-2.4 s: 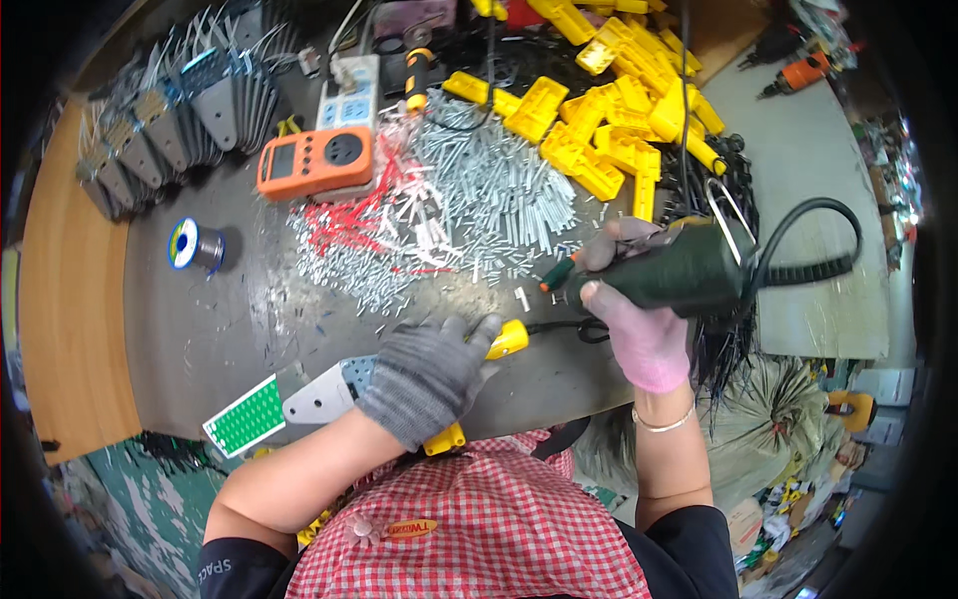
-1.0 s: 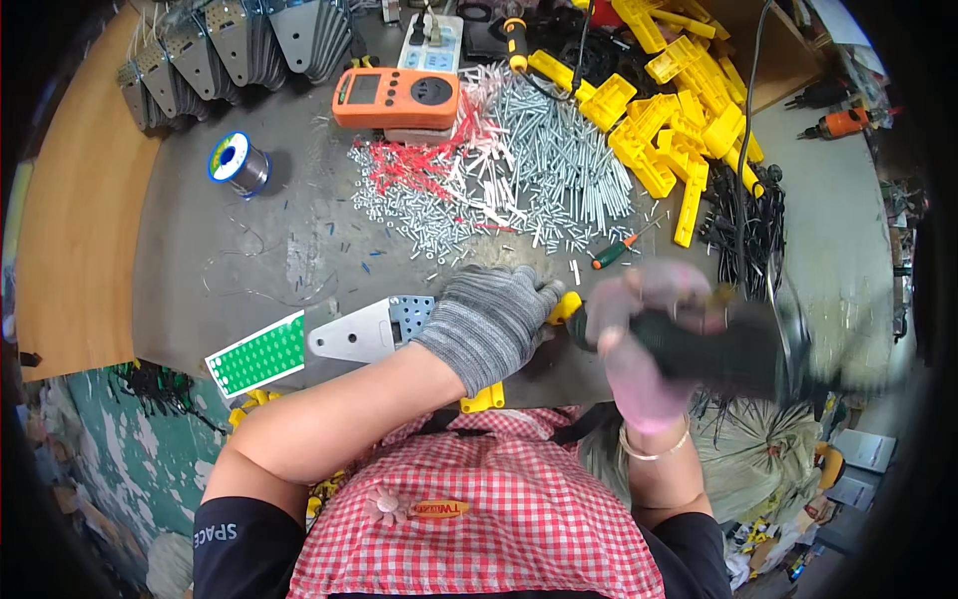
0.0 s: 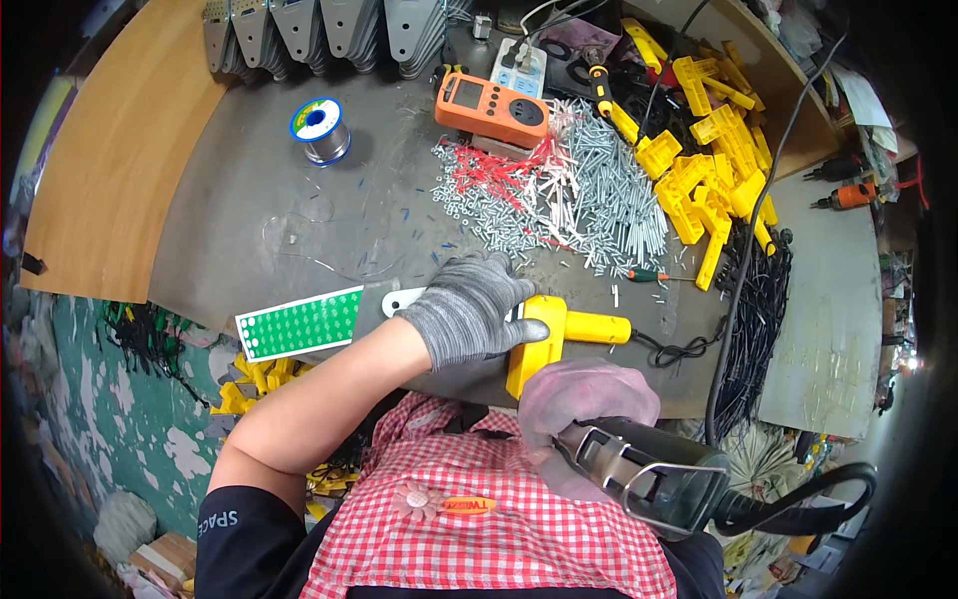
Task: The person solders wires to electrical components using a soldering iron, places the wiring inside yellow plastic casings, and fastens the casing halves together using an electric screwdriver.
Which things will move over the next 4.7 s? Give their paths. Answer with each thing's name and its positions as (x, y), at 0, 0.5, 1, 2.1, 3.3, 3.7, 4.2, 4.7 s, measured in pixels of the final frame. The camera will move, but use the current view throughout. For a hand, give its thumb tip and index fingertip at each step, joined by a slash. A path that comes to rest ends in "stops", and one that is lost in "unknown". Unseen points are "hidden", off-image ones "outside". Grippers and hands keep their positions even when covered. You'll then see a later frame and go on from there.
dark green electric screwdriver: (636, 467) (695, 305) (634, 241) (671, 280) (673, 280) (682, 291) (674, 318) (671, 321)
yellow-handled heating tool with cord: (539, 329) (520, 336) (520, 351) (522, 327) (517, 329) (516, 327) (516, 327) (505, 328)
left hand: (534, 339)/(525, 293) (513, 343)/(509, 295) (514, 340)/(501, 302) (459, 322)/(469, 312) (467, 320)/(470, 307) (455, 251)/(449, 241) (436, 262)/(431, 256) (452, 347)/(448, 334)
right hand: (521, 452)/(549, 437) (578, 325)/(599, 289) (523, 287)/(521, 249) (691, 269)/(675, 259) (695, 270)/(679, 261) (711, 282)/(693, 268) (694, 314)/(676, 294) (693, 311)/(676, 294)

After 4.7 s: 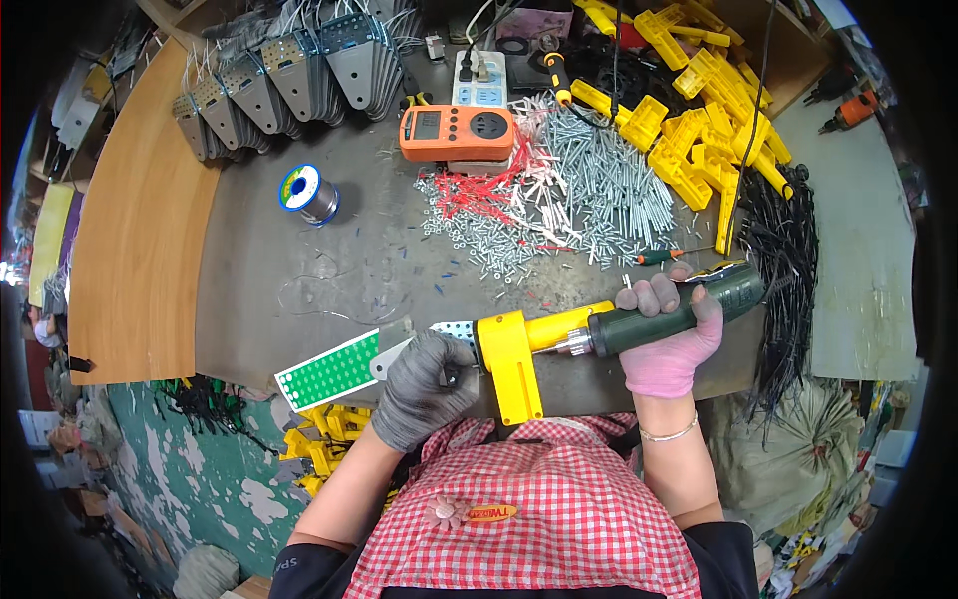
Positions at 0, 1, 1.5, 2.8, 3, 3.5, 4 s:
dark green electric screwdriver: (668, 314) (670, 315) (668, 315) (676, 314) (688, 310) (774, 258) (761, 300)
yellow-handled heating tool with cord: (506, 349) (507, 349) (506, 350) (507, 349) (499, 349) (495, 336) (395, 336)
green sticker sheet: (329, 371) (329, 371) (329, 371) (329, 371) (329, 371) (329, 371) (349, 375)
left hand: (471, 369)/(462, 359) (470, 377)/(465, 367) (470, 377)/(466, 367) (474, 378)/(469, 370) (462, 377)/(455, 368) (510, 409)/(529, 400) (351, 346)/(354, 305)
right hand: (705, 290)/(685, 275) (706, 292)/(685, 275) (706, 293)/(683, 275) (708, 301)/(686, 282) (717, 285)/(682, 271) (742, 292)/(735, 269) (527, 198)/(533, 192)

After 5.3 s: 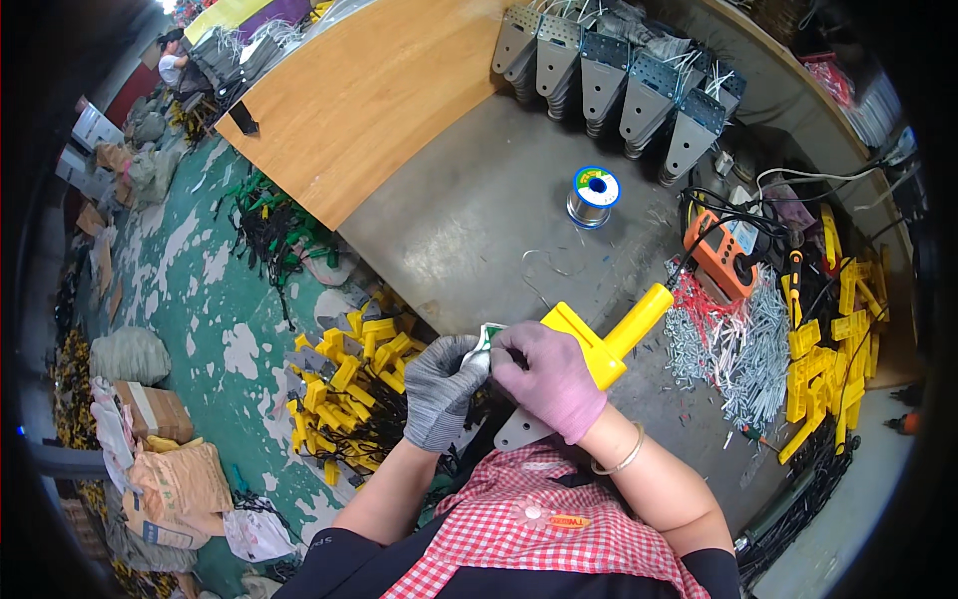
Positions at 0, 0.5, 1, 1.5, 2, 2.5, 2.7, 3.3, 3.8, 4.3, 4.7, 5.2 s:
yellow-handled heating tool with cord: (596, 356) (596, 356) (596, 358) (596, 358) (598, 355) (581, 365) (585, 364) (587, 365) (588, 361) (586, 356) (601, 349) (400, 374)
left hand: (486, 360)/(482, 345) (489, 361)/(483, 345) (454, 326)/(442, 300) (610, 437)/(622, 426) (603, 440)/(620, 427) (593, 449)/(613, 434) (596, 449)/(617, 432) (597, 450)/(619, 432) (596, 448)/(616, 430) (602, 443)/(616, 430) (635, 358)/(664, 301) (370, 424)/(382, 384)
right hand: (501, 354)/(501, 350) (502, 353)/(507, 346) (621, 340)/(616, 327) (599, 317)/(601, 307) (617, 321)/(615, 315) (590, 294)/(587, 294) (588, 302)/(587, 300) (609, 323)/(608, 317) (587, 325)/(585, 316) (621, 349)/(611, 338) (744, 254)/(752, 246) (800, 340)/(802, 337)

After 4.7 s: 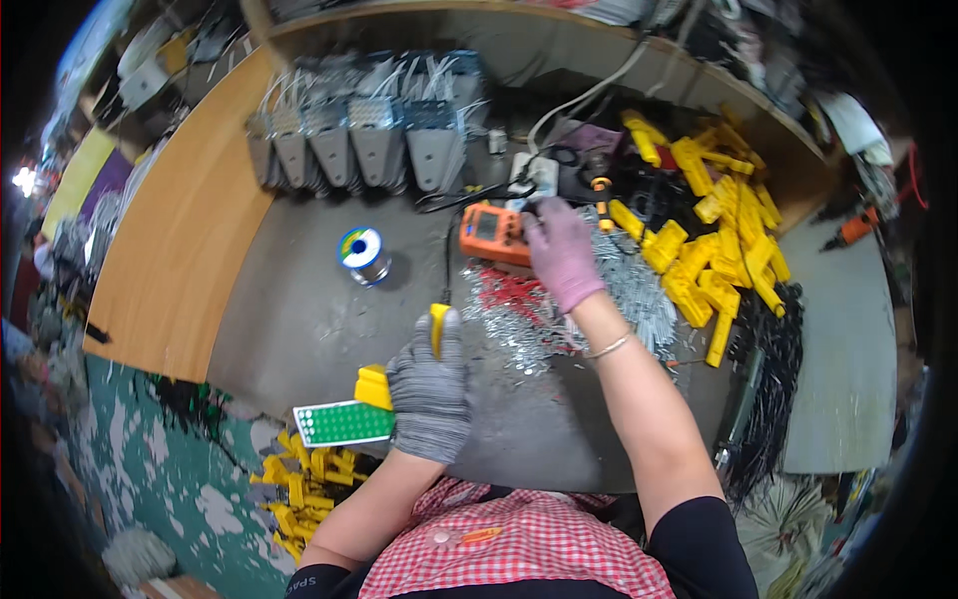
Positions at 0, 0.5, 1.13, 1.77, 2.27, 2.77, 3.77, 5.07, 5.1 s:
yellow-handled heating tool with cord: (419, 386) (310, 474) hidden hidden hidden hidden hidden hidden hidden
green sticker sheet: (343, 424) (343, 424) (353, 420) (350, 393) stops
grey metal heating plate with wires: hidden hidden hidden (365, 126) (481, 379) (497, 413) (496, 421) (510, 428) (510, 428)
black plastic ring spacer: hidden hidden (665, 199) (617, 383) (581, 406) (617, 402) (553, 425) (560, 421) (560, 421)
yellow plastic handle casing: hidden (723, 304) (723, 304) (723, 304) (723, 304) (723, 304) (689, 291) (556, 348) (558, 349)
left hand: (470, 373)/(455, 315) (310, 524)/(300, 488) (310, 425)/(299, 428) (359, 150)/(368, 123) (511, 383)/(527, 373) (568, 425)/(569, 403) (573, 451)/(576, 378) (552, 378)/(543, 344) (553, 378)/(546, 343)
right hand: (529, 220)/(536, 206) (655, 251)/(656, 247) (662, 203)/(670, 198) (627, 394)/(628, 388) (591, 430)/(589, 414) (613, 428)/(621, 411) (652, 344)/(657, 328) (605, 327)/(608, 327) (604, 337)/(606, 339)

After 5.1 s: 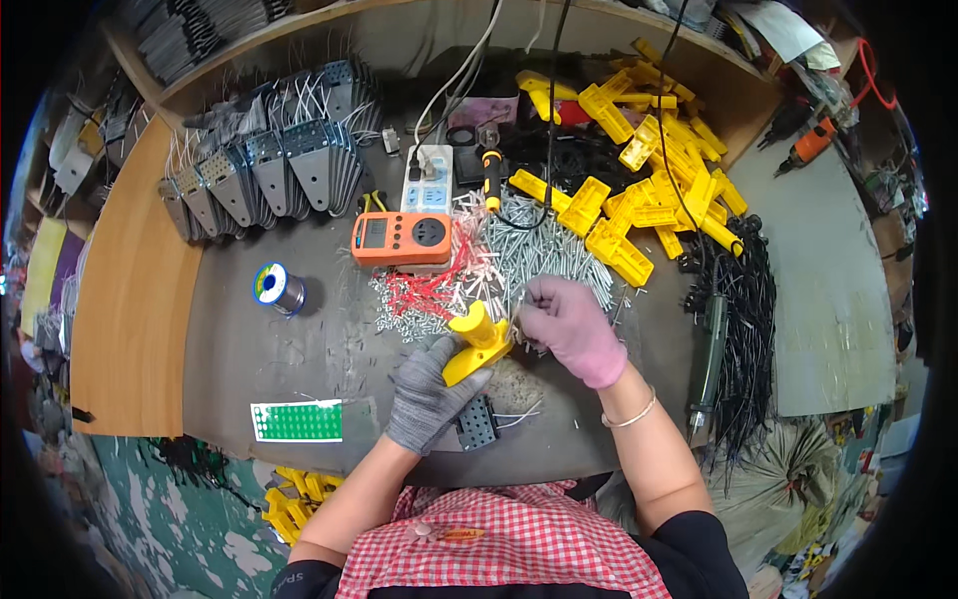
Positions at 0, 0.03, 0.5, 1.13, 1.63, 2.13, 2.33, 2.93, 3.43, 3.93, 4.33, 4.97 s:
dark green electric screwdriver: (709, 356) (709, 356) (709, 356) (709, 356) (709, 356) (709, 356) (709, 356) (714, 333) (653, 359) (640, 365) (635, 369) (627, 367)
grey metal heating plate with wires: (457, 427) (457, 427) (457, 427) (457, 427) (447, 422) (450, 428) (448, 429) (443, 432) stops
yellow plastic handle casing: (479, 343) (481, 344) (483, 343) (489, 338) (519, 365) (516, 396) (515, 396) (510, 399) stops
small green and orange screwdriver: hidden hidden (542, 340) (591, 349) stops
left hand: (481, 374)/(464, 341) (483, 374)/(467, 339) (486, 377)/(466, 340) (490, 371)/(468, 342) (512, 433)/(481, 342) (505, 449)/(487, 374) (507, 446)/(487, 371) (491, 447)/(488, 385) (496, 451)/(493, 390) (496, 452)/(495, 395) (443, 379)/(451, 370) (460, 421)/(454, 412)
right hand: (521, 313)/(528, 312) (519, 325)/(525, 326) (522, 350)/(523, 335) (489, 365)/(497, 351) (568, 372)/(556, 360) (553, 419)/(544, 393) (549, 424)/(540, 397) (694, 355)/(725, 321) (694, 323)/(669, 312) (664, 348)/(651, 330) stops

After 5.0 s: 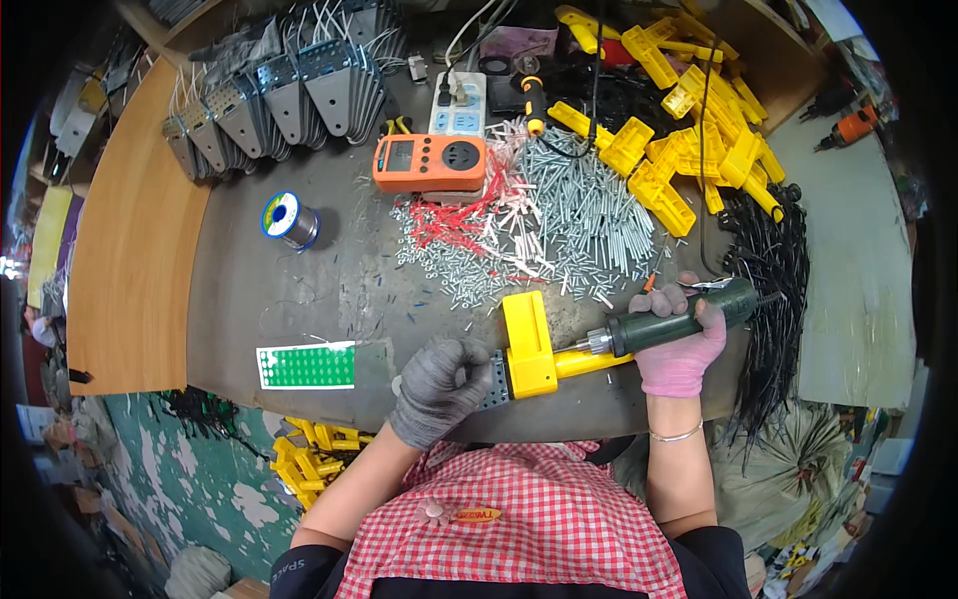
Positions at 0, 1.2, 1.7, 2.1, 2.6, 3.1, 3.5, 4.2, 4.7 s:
dark green electric screwdriver: (677, 319) (678, 321) (679, 320) (678, 319) (679, 315) (694, 333) (675, 344) stops
left hand: (484, 370)/(479, 359) (495, 375)/(487, 360) (496, 374)/(486, 359) (494, 376)/(486, 362) (494, 371)/(487, 365) (467, 312)/(460, 303) (468, 384)/(466, 374) (484, 397)/(485, 389) (486, 402)/(482, 392)
right hand: (705, 303)/(689, 279) (707, 304)/(690, 279) (707, 306)/(693, 283) (707, 304)/(691, 283) (707, 304)/(692, 281) (726, 327)/(711, 299) (704, 333)/(687, 307) stops

